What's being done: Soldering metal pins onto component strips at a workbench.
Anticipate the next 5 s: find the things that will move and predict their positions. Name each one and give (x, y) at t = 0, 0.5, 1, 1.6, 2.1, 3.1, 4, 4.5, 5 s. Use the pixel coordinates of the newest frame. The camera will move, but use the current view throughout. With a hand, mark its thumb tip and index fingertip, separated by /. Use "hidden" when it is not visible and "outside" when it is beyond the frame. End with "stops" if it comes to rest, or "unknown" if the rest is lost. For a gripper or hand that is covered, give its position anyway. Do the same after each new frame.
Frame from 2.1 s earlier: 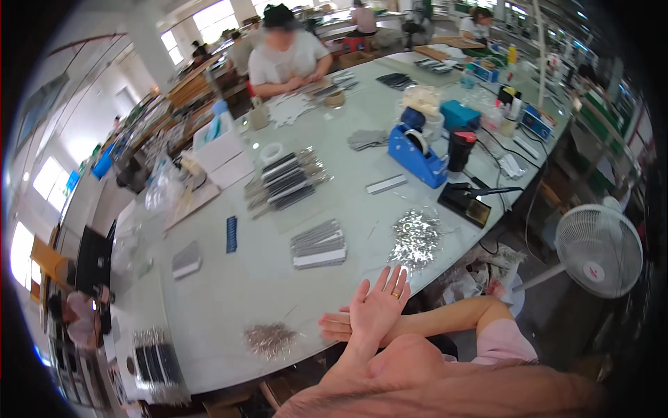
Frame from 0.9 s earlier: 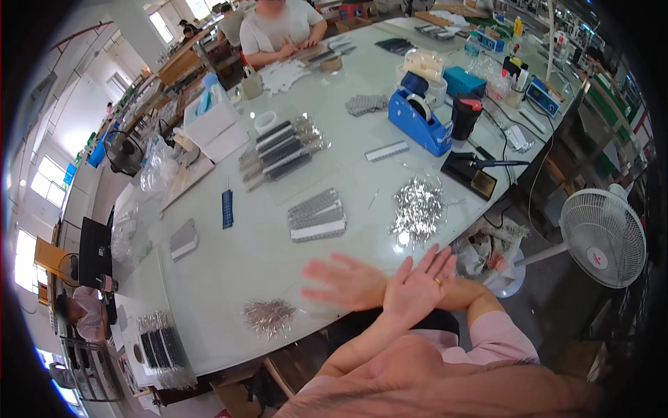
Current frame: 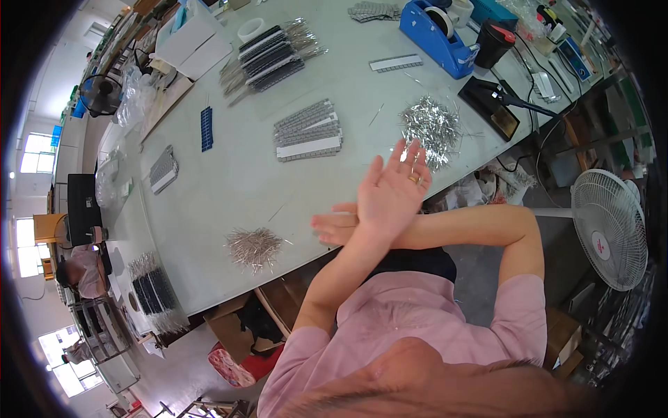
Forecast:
left hand: (379, 156)/(404, 141) (339, 184)/(369, 144) (336, 163)/(361, 138) (384, 177)/(396, 138) (413, 206)/(419, 182) (417, 207)/(425, 181) (367, 158)/(356, 136) (337, 170)/(363, 149) (338, 169)/(362, 149)
right hand: (339, 244)/(315, 235) (345, 233)/(313, 205) (357, 248)/(338, 238) (375, 208)/(332, 202) (375, 151)/(339, 143) (374, 133)/(342, 124) (365, 214)/(359, 219) (360, 241)/(352, 233) (362, 242)/(347, 230)

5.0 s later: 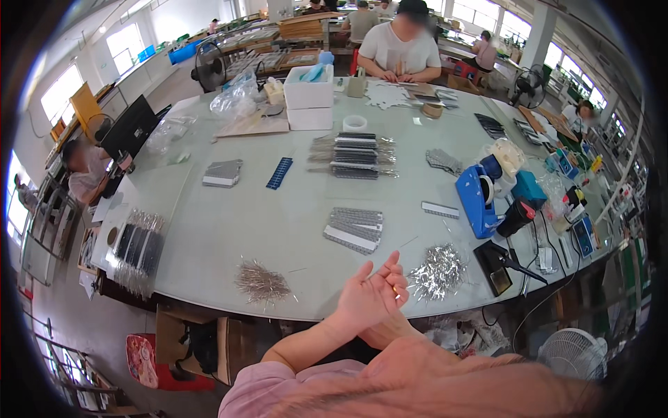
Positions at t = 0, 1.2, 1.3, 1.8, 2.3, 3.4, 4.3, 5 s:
left hand: (375, 262)/(400, 256) (391, 299)/(395, 280) (403, 303)/(408, 283) (395, 310)/(404, 288) (400, 322)/(419, 298) (388, 350)/(398, 343) (414, 310)/(432, 313) (385, 276)/(400, 281)
right hand: (355, 326)/(349, 311) (356, 314)/(363, 316) (361, 292)/(368, 294) (359, 301)/(370, 295) (339, 321)/(354, 314) (385, 297)/(394, 298) (345, 315)/(339, 299) (365, 311)/(361, 304)

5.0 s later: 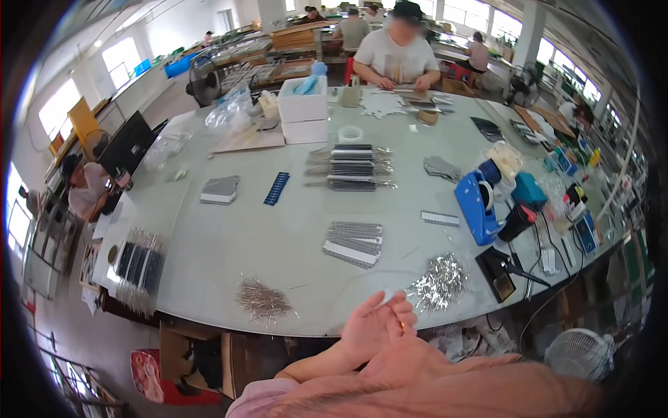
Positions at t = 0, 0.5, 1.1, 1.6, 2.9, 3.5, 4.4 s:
left hand: (385, 292)/(401, 297) (393, 297)/(404, 307) (411, 306)/(421, 310) (402, 298)/(421, 300) (367, 284)/(390, 279) (398, 311)/(400, 293) (400, 344)/(422, 328)
right hand: (367, 326)/(362, 319) (388, 311)/(387, 310) (354, 327)/(363, 292) (366, 317)/(348, 304) (369, 335)/(362, 319) (341, 356)/(352, 356) (387, 294)/(370, 295)

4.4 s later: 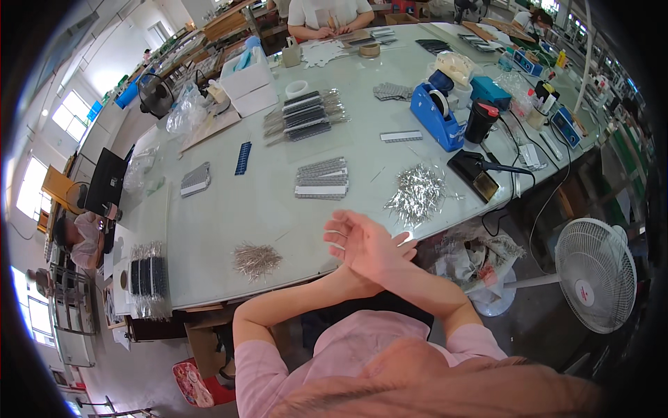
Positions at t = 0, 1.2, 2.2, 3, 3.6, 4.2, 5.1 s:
blue-handled soldering iron: (498, 167) (501, 171) (446, 199) (411, 217) (389, 234) (395, 228) (392, 227)
gray component strip with white band: (320, 191) (318, 193) (333, 231) (332, 233) (330, 235) (332, 236) (335, 238)
left hand: (389, 264)/(406, 243) (337, 227)/(328, 203) (342, 249)/(345, 227) (387, 258)/(370, 231) (347, 264)/(344, 243) (349, 264)/(348, 242) (350, 263)/(351, 241)
right hand: (351, 213)/(335, 218) (499, 170)/(504, 166) (470, 209)/(462, 200) (416, 235)/(422, 226) (393, 252)/(398, 244) (402, 241)/(409, 241) (402, 242)/(411, 236)

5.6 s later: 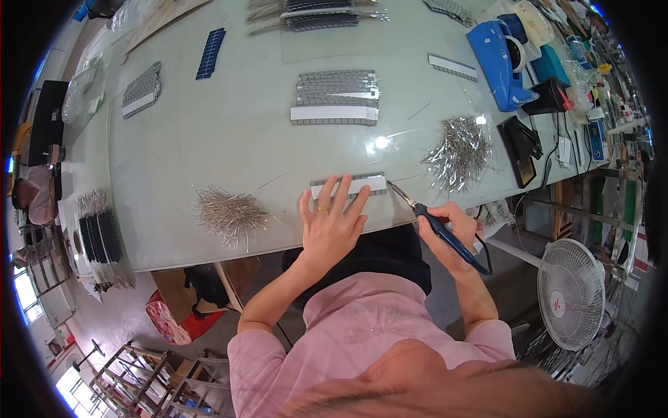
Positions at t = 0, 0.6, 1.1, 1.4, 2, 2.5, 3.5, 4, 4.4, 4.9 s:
blue-handled soldering iron: (435, 225) (431, 222) (380, 230) (369, 224) (366, 224) (360, 225) (441, 214) (374, 227) (364, 224) (364, 225)
thin metal pin: hidden hidden hidden (308, 195) (308, 194) (309, 194) (276, 198) (306, 194) stops
left hand: (360, 215)/(365, 190) (307, 210)/(292, 182) (312, 223)/(301, 194) (314, 223)/(301, 194) (314, 222)/(301, 195) (315, 223)/(303, 195) (332, 226)/(313, 195) (319, 225)/(299, 197) stops
right hand: (422, 219)/(431, 211) (421, 218)/(432, 216) (366, 229)/(375, 222) (352, 224)/(361, 216) (351, 222)/(361, 216) (347, 224)/(357, 217) (430, 209)/(441, 206) (361, 226)/(369, 215) (352, 223)/(359, 213) (352, 227)/(359, 216)

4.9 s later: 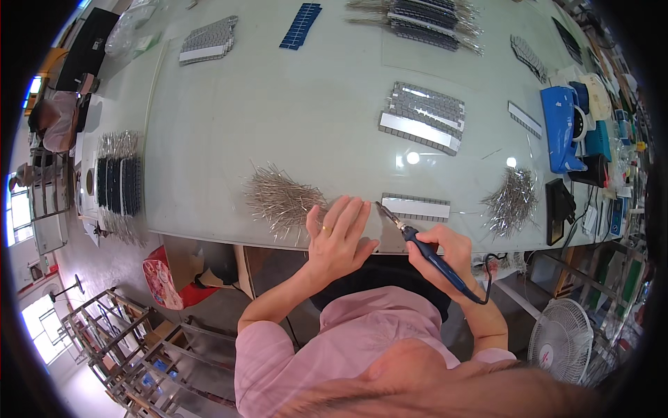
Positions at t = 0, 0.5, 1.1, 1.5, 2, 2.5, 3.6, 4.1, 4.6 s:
blue-handled soldering iron: (424, 248) (442, 241) (488, 249) (502, 233) (494, 231) (488, 232) (489, 232) (491, 229) (513, 241)
gray component strip with white band: (415, 207) (415, 207) (416, 209) (425, 249) (438, 36) (435, 26) (441, 27) stops
gray component strip with white band: (420, 132) (420, 132) (420, 132) (420, 132) (420, 132) (420, 132) (422, 133) (413, 165) (403, 201)
thin metal pin: (466, 213) (466, 213) (466, 217) (462, 273) hidden hidden hidden hidden hidden
thin metal pin: (374, 202) (360, 199) (353, 200) (370, 211) hidden hidden hidden hidden hidden
left hand: (373, 238)/(365, 204) (377, 253)/(378, 235) (417, 259)/(417, 207) (405, 253)/(424, 242) (417, 38)/(428, 31) (410, 28)/(415, 14) (413, 148)/(428, 124) (410, 179)/(425, 162) (465, 255)/(479, 227)
right hand: (411, 246)/(422, 238) (431, 238)/(442, 230) (482, 241)/(492, 239) (499, 224)/(507, 223) (488, 224)/(498, 225) (480, 226)/(491, 227) (482, 225)/(494, 226) (485, 222)/(497, 220) (511, 232)/(517, 233)

